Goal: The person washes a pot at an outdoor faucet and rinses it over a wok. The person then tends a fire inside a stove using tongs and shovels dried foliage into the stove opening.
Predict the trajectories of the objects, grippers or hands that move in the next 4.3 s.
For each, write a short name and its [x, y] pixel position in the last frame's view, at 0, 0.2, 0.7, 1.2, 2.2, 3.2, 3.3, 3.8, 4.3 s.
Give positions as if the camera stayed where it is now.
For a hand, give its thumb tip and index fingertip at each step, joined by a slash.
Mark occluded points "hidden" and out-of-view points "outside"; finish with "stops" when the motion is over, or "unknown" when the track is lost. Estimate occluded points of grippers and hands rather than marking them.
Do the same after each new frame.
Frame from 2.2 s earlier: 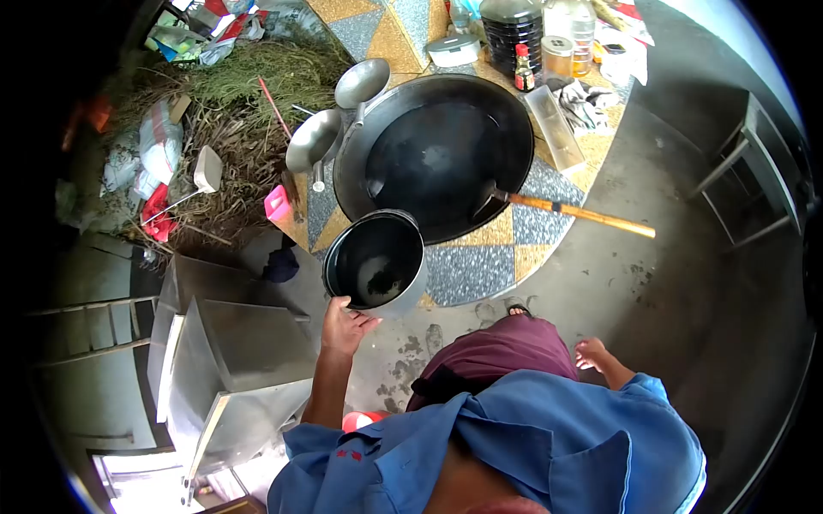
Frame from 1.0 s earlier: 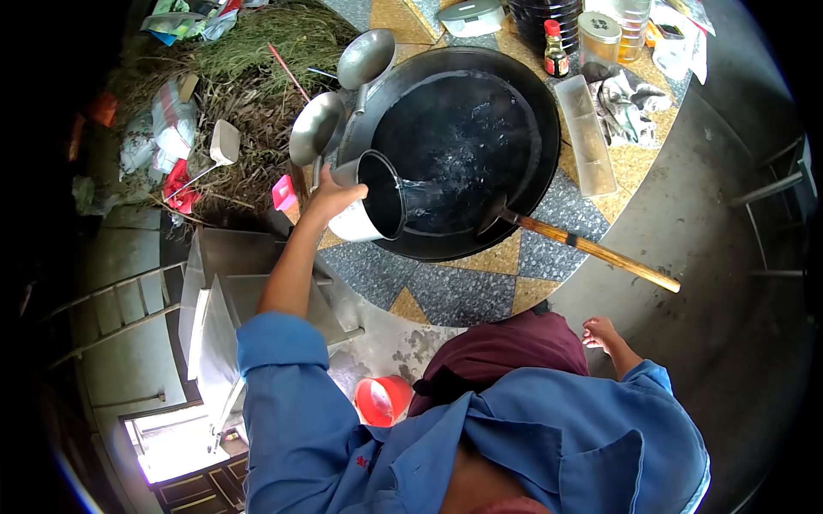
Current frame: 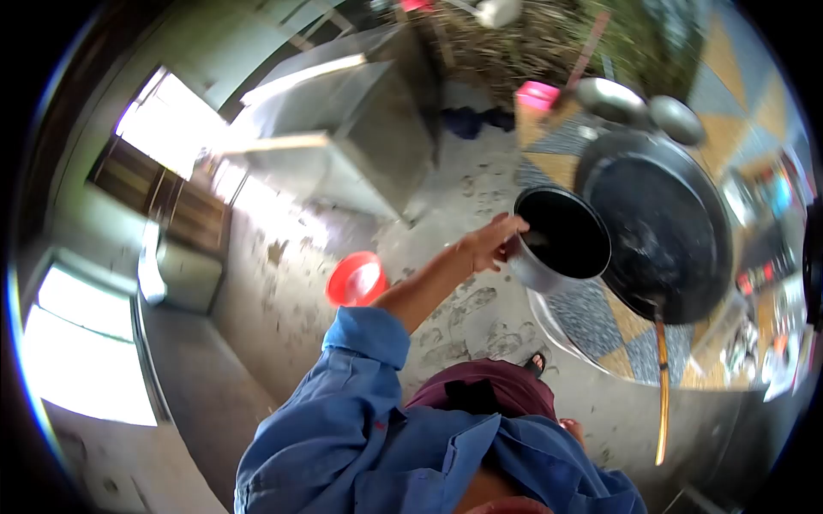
metal pot with dark interior: [558, 239] [401, 276] [280, 384] [245, 372] [191, 279] [192, 193] [195, 186] [196, 164] [197, 155]
left hand: [526, 227]/[520, 227] [368, 294]/[372, 278] [270, 398]/[290, 401] [235, 382]/[252, 384] [185, 289]/[195, 291] [185, 199]/[193, 203] [187, 191]/[196, 195] [191, 169]/[197, 169] [193, 159]/[198, 159]
right hand: [561, 418]/[559, 417] [545, 415]/[543, 412] [457, 364]/[456, 364] [352, 297]/[354, 299] [254, 260]/[256, 262] [249, 212]/[250, 213] [241, 200]/[242, 202] [228, 154]/[228, 154] [240, 147]/[241, 148]

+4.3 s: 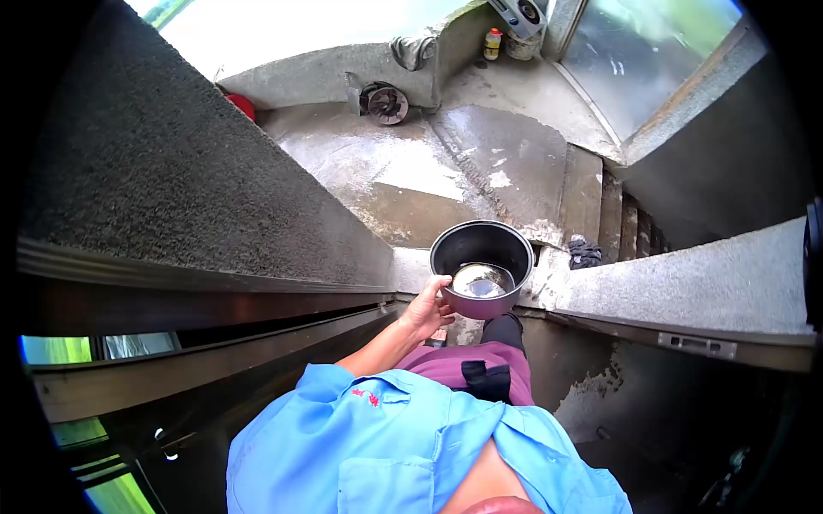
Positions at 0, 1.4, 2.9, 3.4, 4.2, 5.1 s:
metal pot with dark interior: [481, 267] [317, 119] [169, 169] [168, 170] hidden [173, 174]
left hand: [446, 278]/[460, 291] [309, 126]/[335, 143] [173, 161]/[180, 177] [173, 159]/[182, 176] [171, 164]/[182, 187] [177, 165]/[190, 186]
right hand: [525, 409]/[523, 407] [495, 113]/[496, 116] [149, 174]/[148, 183] [147, 178]/[148, 184] [149, 182]/[149, 186] [150, 175]/[147, 184]

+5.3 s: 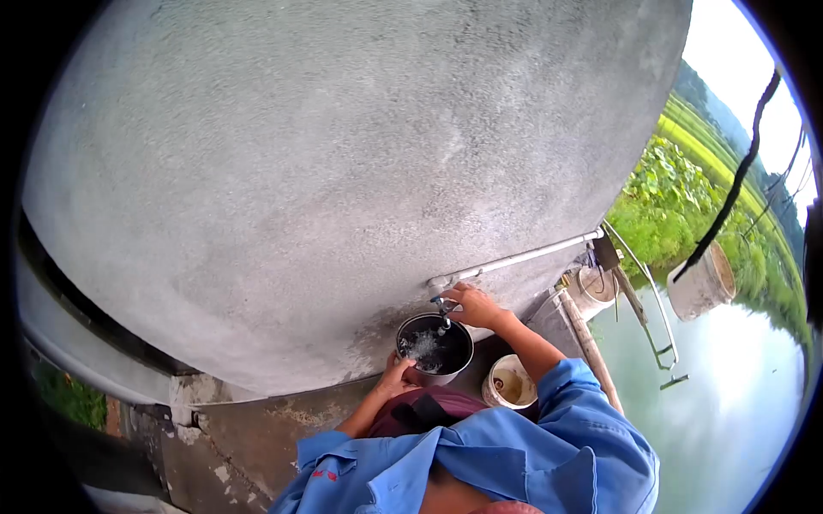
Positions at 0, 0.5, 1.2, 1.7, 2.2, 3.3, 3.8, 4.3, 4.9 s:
left hand: [413, 363]/[402, 350] [408, 360]/[409, 355] [414, 359]/[414, 355] [411, 360]/[418, 363] [410, 364]/[416, 367] [416, 366]/[408, 356] [422, 365]/[414, 357] [426, 366]/[418, 358] [427, 374]/[414, 361]

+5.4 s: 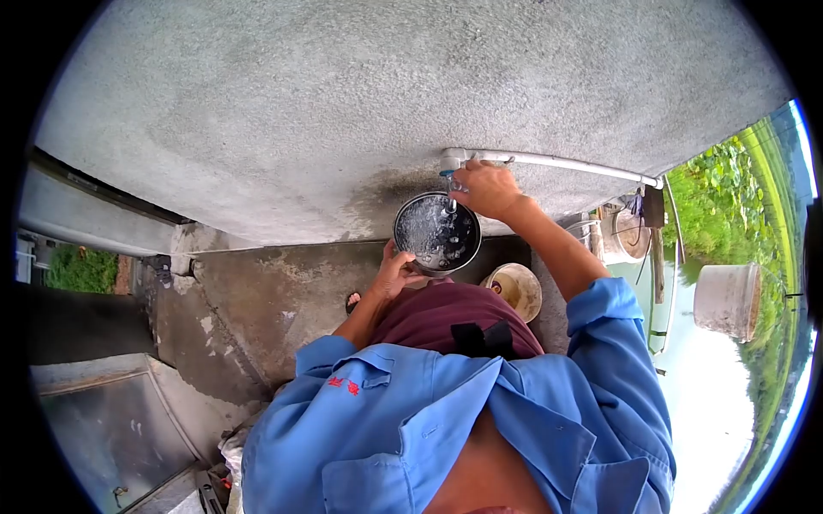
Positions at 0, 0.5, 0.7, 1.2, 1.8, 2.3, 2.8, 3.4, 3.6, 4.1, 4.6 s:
metal pot with dark interior: [436, 233] [441, 233] [440, 240] [401, 273] [243, 353] [174, 371] [127, 344] [102, 250] [103, 213] [138, 122] [197, 42]
metal faucet handle: [457, 184] [443, 186] [435, 189] [427, 206] [414, 213] [414, 213] [414, 213] hidden hidden hidden hidden
left hand: [411, 255]/[398, 238] [416, 257]/[402, 238] [416, 260]/[399, 241] [380, 301]/[367, 280] [239, 388]/[230, 366] [177, 402]/[173, 387] [125, 368]/[129, 358] [93, 269]/[100, 260] [93, 231]/[99, 222] [122, 139]/[131, 131] [180, 50]/[191, 49]
right hand: [455, 197]/[462, 178] [450, 186]/[464, 173] [451, 182]/[462, 177] [460, 182]/[470, 184] [411, 329]/[415, 328] [345, 315]/[350, 315] [173, 272]/[177, 272] [197, 262]/[201, 264] [191, 232]/[194, 235] [185, 132]/[187, 133] [232, 132]/[232, 132]

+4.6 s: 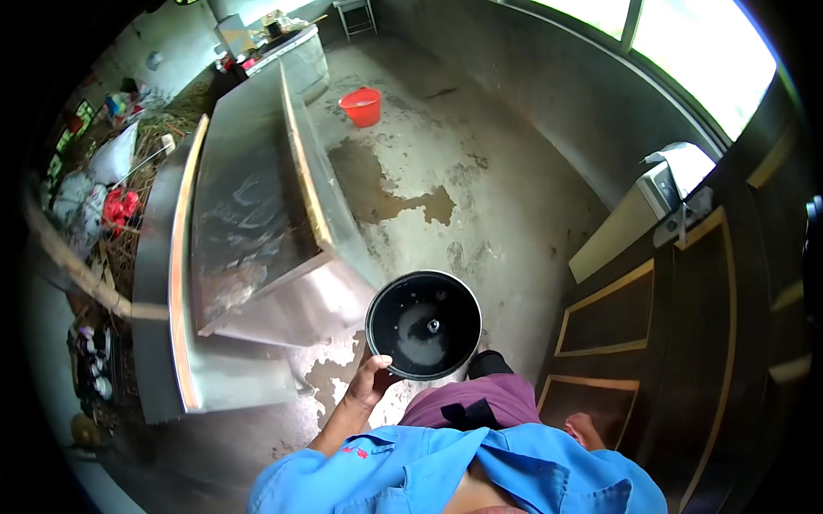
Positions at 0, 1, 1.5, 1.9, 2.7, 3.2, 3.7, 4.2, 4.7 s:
metal pot with dark interior: [423, 325] [407, 86] [395, 49] [377, 32] [338, 23] [311, 29] [288, 33] [275, 39] [271, 30]
left hand: [385, 361]/[398, 338] [389, 92]/[391, 96] [383, 51]/[386, 56] [368, 36]/[371, 40] [335, 22]/[338, 28] [310, 26]/[311, 31] [289, 28]/[289, 33] [274, 31]/[269, 38] [277, 30]/[268, 29]
right hand: [563, 423]/[562, 423] [530, 188]/[531, 189] [489, 111]/[488, 111] [436, 49]/[436, 51] [406, 35]/[406, 36] [337, 23]/[336, 26] [293, 29]/[292, 31] [281, 47]/[282, 48] [273, 46]/[273, 48]

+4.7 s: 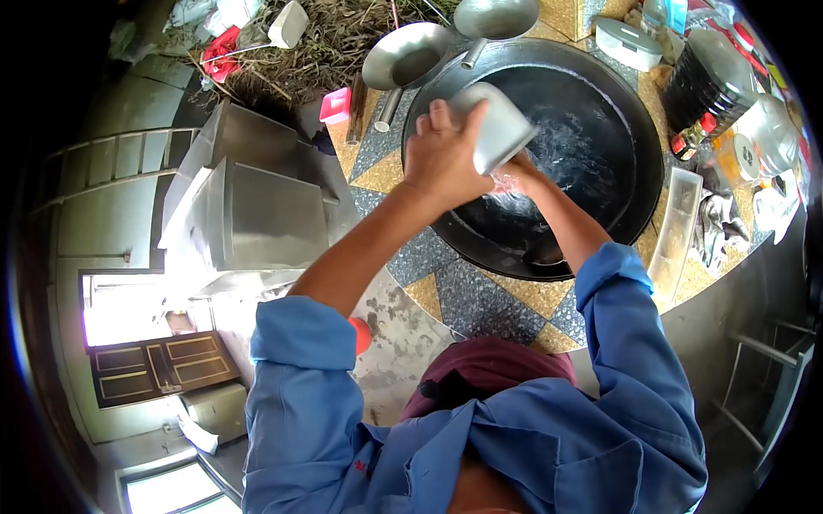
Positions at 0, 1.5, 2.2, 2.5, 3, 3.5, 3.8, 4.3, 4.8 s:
metal pot with dark interior: [489, 128] [351, 182] [357, 189] [357, 189] [357, 189] [357, 189] [357, 189] [357, 189] hidden
left hand: [486, 174]/[483, 102] [358, 404]/[359, 398] [298, 288]/[304, 281] [268, 245]/[274, 236] [258, 164]/[267, 158] [302, 111]/[310, 107] [330, 90]/[339, 83] [347, 62]/[349, 68] [411, 105]/[415, 108]
right hand: [483, 155]/[478, 156] [383, 168]/[392, 171] [300, 213]/[297, 205] [299, 189]/[299, 181] [298, 123]/[303, 121] [328, 83]/[335, 79] [351, 72]/[359, 70] [404, 108]/[406, 109] [436, 137]/[442, 137]

